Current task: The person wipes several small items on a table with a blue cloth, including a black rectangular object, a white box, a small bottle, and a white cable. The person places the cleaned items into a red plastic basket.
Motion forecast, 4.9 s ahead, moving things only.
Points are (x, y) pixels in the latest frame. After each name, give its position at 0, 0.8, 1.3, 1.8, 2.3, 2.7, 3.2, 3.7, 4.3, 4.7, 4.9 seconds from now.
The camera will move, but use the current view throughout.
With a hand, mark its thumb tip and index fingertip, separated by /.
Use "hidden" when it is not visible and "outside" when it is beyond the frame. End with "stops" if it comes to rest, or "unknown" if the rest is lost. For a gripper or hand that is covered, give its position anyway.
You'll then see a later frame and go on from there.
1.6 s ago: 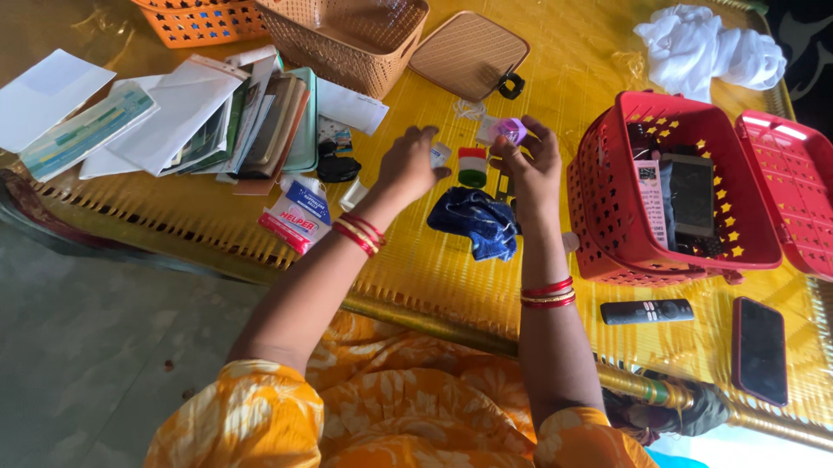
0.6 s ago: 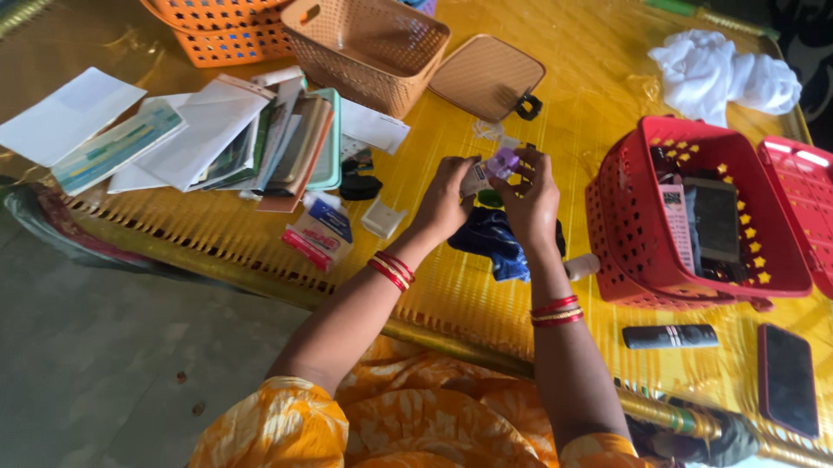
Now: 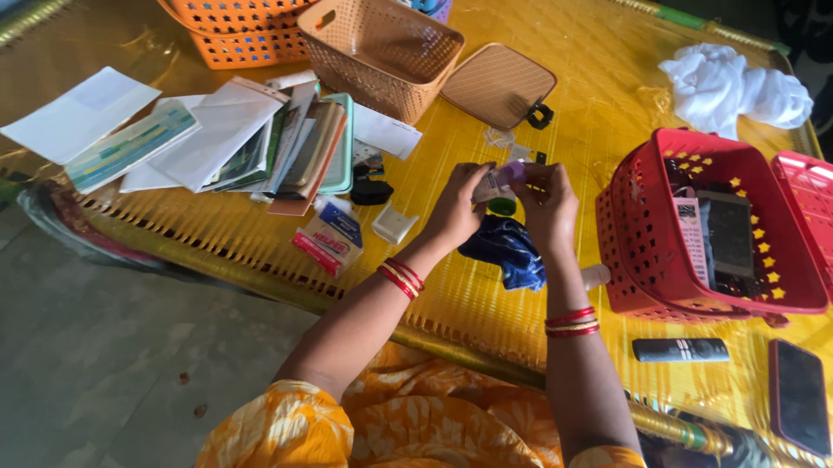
small white printed box: (488, 186) (500, 173) (491, 182) (472, 160) (484, 171) (482, 170) (479, 170) (477, 169) (458, 160) (468, 171) (473, 176)
blue patterned cloth: (505, 251) (505, 251) (505, 251) (505, 251) (543, 186) (485, 174) (501, 170) (555, 170) (514, 185) (492, 185) (499, 189)
left hand: (485, 203)/(492, 164) (487, 199)/(488, 158) (489, 201)/(491, 158) (483, 176)/(470, 137) (484, 194)/(477, 151) (480, 191)/(468, 144) (484, 199)/(477, 153) (486, 187)/(469, 136) (472, 179)/(440, 120) (499, 211)/(472, 135) (490, 203)/(463, 130)
right hand: (515, 184)/(528, 171) (549, 179)/(552, 162) (504, 183)/(514, 175) (489, 236)/(497, 199) (551, 177)/(568, 158) (483, 203)/(481, 162) (499, 198)/(500, 161) (547, 182)/(561, 150) (522, 200)/(511, 176) (504, 212)/(478, 185) (516, 217)/(490, 196)

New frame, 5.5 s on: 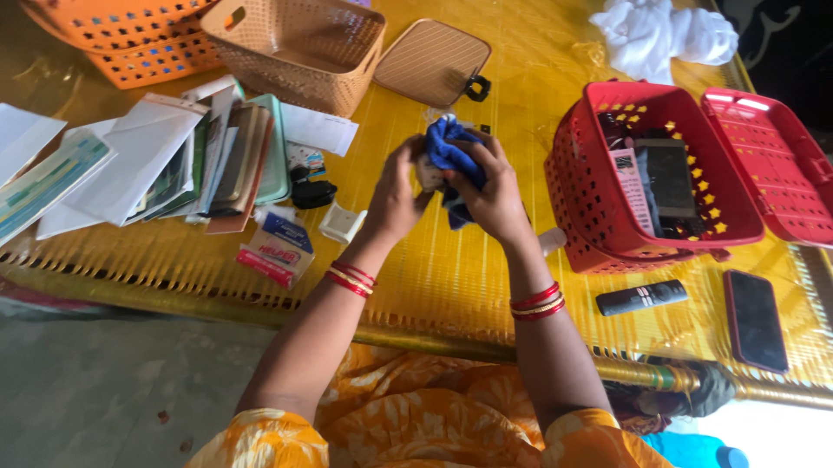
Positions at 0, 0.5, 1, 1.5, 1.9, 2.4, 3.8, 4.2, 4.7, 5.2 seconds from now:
small white printed box: (429, 173) (415, 152) (466, 171) (672, 91) (627, 110) (618, 108) stops
blue patterned cloth: (454, 161) (455, 221) stops
black cable bundle: (519, 216) (519, 216) (519, 216) (519, 216) (519, 216) (519, 216) (657, 127) (673, 203) hidden hidden
white thread spool: (552, 241) (552, 241) (552, 241) (552, 241) (552, 241) (552, 241) (552, 241) (552, 241) (552, 241) (538, 211)
left hand: (434, 184)/(415, 137) (427, 166)/(402, 125) (472, 201)/(452, 141) (462, 192)/(452, 147) (444, 178)/(433, 141) (433, 169)/(425, 136) (409, 167)/(407, 148) (457, 183)/(459, 164) (540, 245)/(526, 223) (526, 220)/(519, 206)
right hand: (446, 174)/(451, 144) (436, 198)/(445, 168) (474, 177)/(478, 142) (665, 97)/(688, 58) (632, 110)/(622, 89) (639, 97)/(645, 79) (667, 147)/(686, 105) (704, 215)/(681, 183) (655, 218)/(661, 218) (664, 193)/(665, 184)

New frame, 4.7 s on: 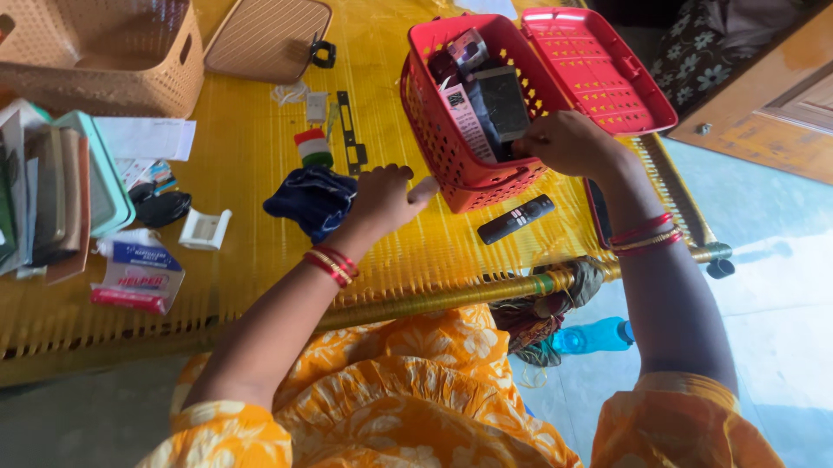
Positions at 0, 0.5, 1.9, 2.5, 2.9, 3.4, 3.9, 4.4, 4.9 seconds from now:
blue patterned cloth: (311, 199) (311, 199) (337, 212) (312, 229) stops
white thread spool: (423, 191) (406, 170) (231, 142) (255, 149) (262, 150) (255, 136) (279, 148) (281, 147) (265, 141)
left hand: (428, 200)/(409, 183) (406, 180)/(396, 168) (235, 143)/(241, 119) (287, 156)/(280, 124) (279, 155)/(274, 124) (260, 139)/(260, 114) (280, 153)/(286, 126) (278, 151)/(288, 128) (260, 144)/(269, 121)
right hand: (519, 148)/(526, 147) (510, 123)/(510, 114) (375, 209)/(352, 197) (300, 153)/(308, 149) (366, 130)/(366, 129) (353, 205)/(334, 168) (357, 139)/(357, 125) (351, 134)/(346, 104) (366, 149)/(349, 129)

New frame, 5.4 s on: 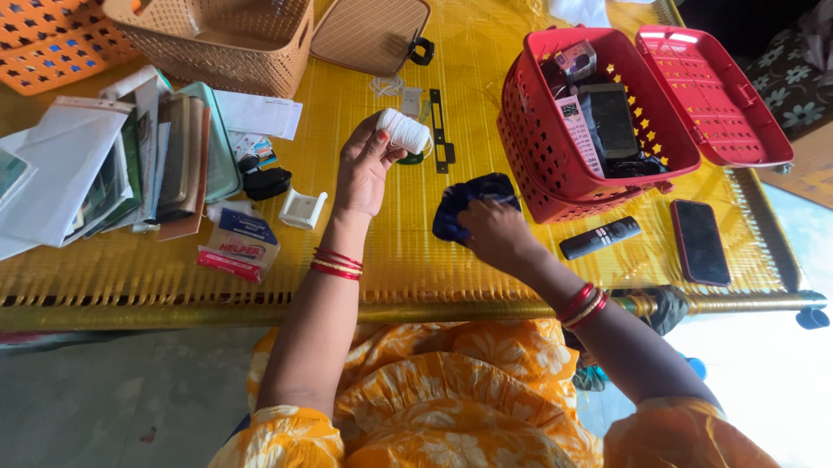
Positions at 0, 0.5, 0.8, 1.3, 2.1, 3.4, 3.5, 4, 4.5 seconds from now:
blue patterned cloth: (471, 205) (477, 226) (477, 226) (477, 226) (477, 226) (477, 226) (477, 226) (477, 226) (472, 210)
white thread spool: (404, 131) (449, 152) (503, 132) (655, 125) hidden (645, 151) stops
long dark slotted metal plate: (440, 131) (440, 131) (440, 131) (440, 131) (440, 131) (443, 110) (452, 98) (457, 103) (440, 91)
left hand: (380, 134)/(389, 115) (431, 159)/(432, 134) (441, 172)/(445, 135) (422, 157)/(432, 137) (409, 148)/(417, 133) (431, 162)/(435, 158) (439, 166)/(443, 158) (407, 154)/(409, 145) (398, 148)/(400, 140)
right hand: (462, 239)/(464, 223) (461, 180)/(472, 134) (494, 157)/(498, 121) (644, 135)/(667, 113) (642, 112)/(644, 108) (445, 123)/(463, 117) (445, 120)/(468, 114) (431, 166)/(454, 141) (483, 219)/(461, 187)

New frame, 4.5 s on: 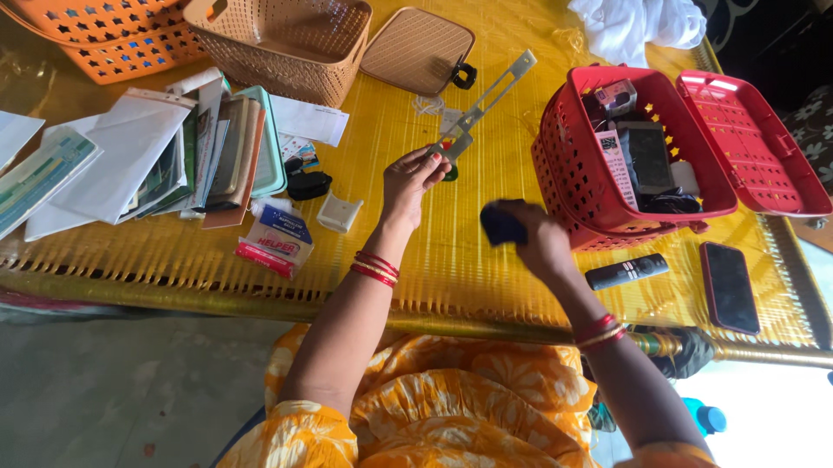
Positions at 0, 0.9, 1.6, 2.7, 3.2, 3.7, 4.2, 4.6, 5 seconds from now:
blue patterned cloth: (502, 224) (478, 134) (533, 120) (469, 190) (462, 191) (459, 232) (480, 229) (505, 219) (509, 239)
long dark slotted metal plate: (484, 105) (508, 106) (489, 119) (450, 149) (409, 135) (383, 134) (444, 144) (671, 111) (645, 152)
left hand: (437, 156)/(439, 149) (434, 160)/(439, 154) (435, 156)/(438, 148) (453, 161)/(455, 152) (419, 144)/(420, 142) (385, 132)/(386, 134) (455, 152)/(454, 155) (512, 251)/(511, 206) (497, 212)/(501, 199)
right hand: (515, 233)/(496, 200) (477, 158)/(457, 134) (590, 92)/(551, 84) (447, 196)/(470, 181) (457, 180)/(456, 164) (438, 239)/(458, 212) (482, 186)/(486, 178) (693, 144)/(702, 133) (666, 164)/(678, 157)

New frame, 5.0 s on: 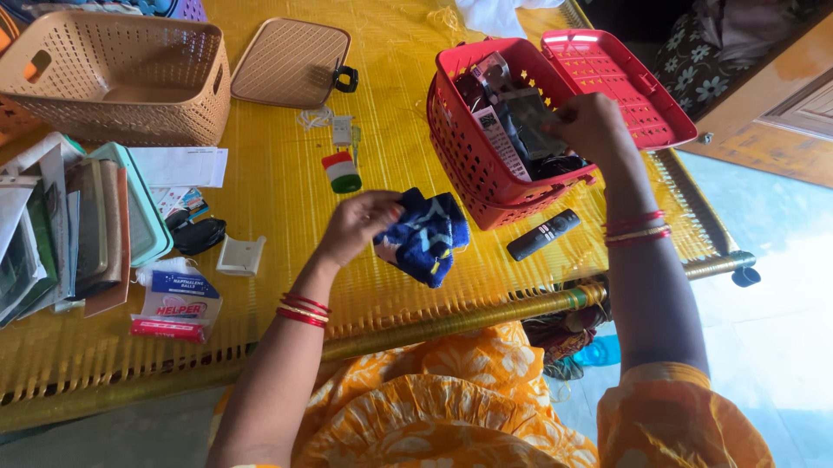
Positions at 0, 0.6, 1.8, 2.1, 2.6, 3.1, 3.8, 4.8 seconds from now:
blue patterned cloth: (424, 235) (418, 237) (418, 237) (418, 237) (418, 237) (418, 237) (412, 243) (343, 179)
long dark slotted metal plate: (527, 120) hidden hidden hidden (527, 152) stops
red, white and green spool: (341, 173) (341, 173) (517, 59) (520, 87) (523, 125) stops
small flat white rectangular piece: (342, 130) (342, 130) (342, 130) (342, 130) (342, 130) (335, 133) (315, 190) hidden
left hand: (398, 215)/(402, 200) (288, 167)/(295, 161) (304, 173)/(310, 169) (303, 175)/(308, 171) (300, 170)/(307, 166) (310, 170)/(313, 165) (280, 172)/(320, 160) (280, 171)/(309, 158)
right hand: (548, 127)/(558, 118) (479, 105)/(476, 100) (531, 59)/(531, 42) (524, 121)/(522, 122) (333, 136)/(344, 120) (334, 147)/(347, 114) (399, 267)/(387, 230) (339, 233)/(312, 213)

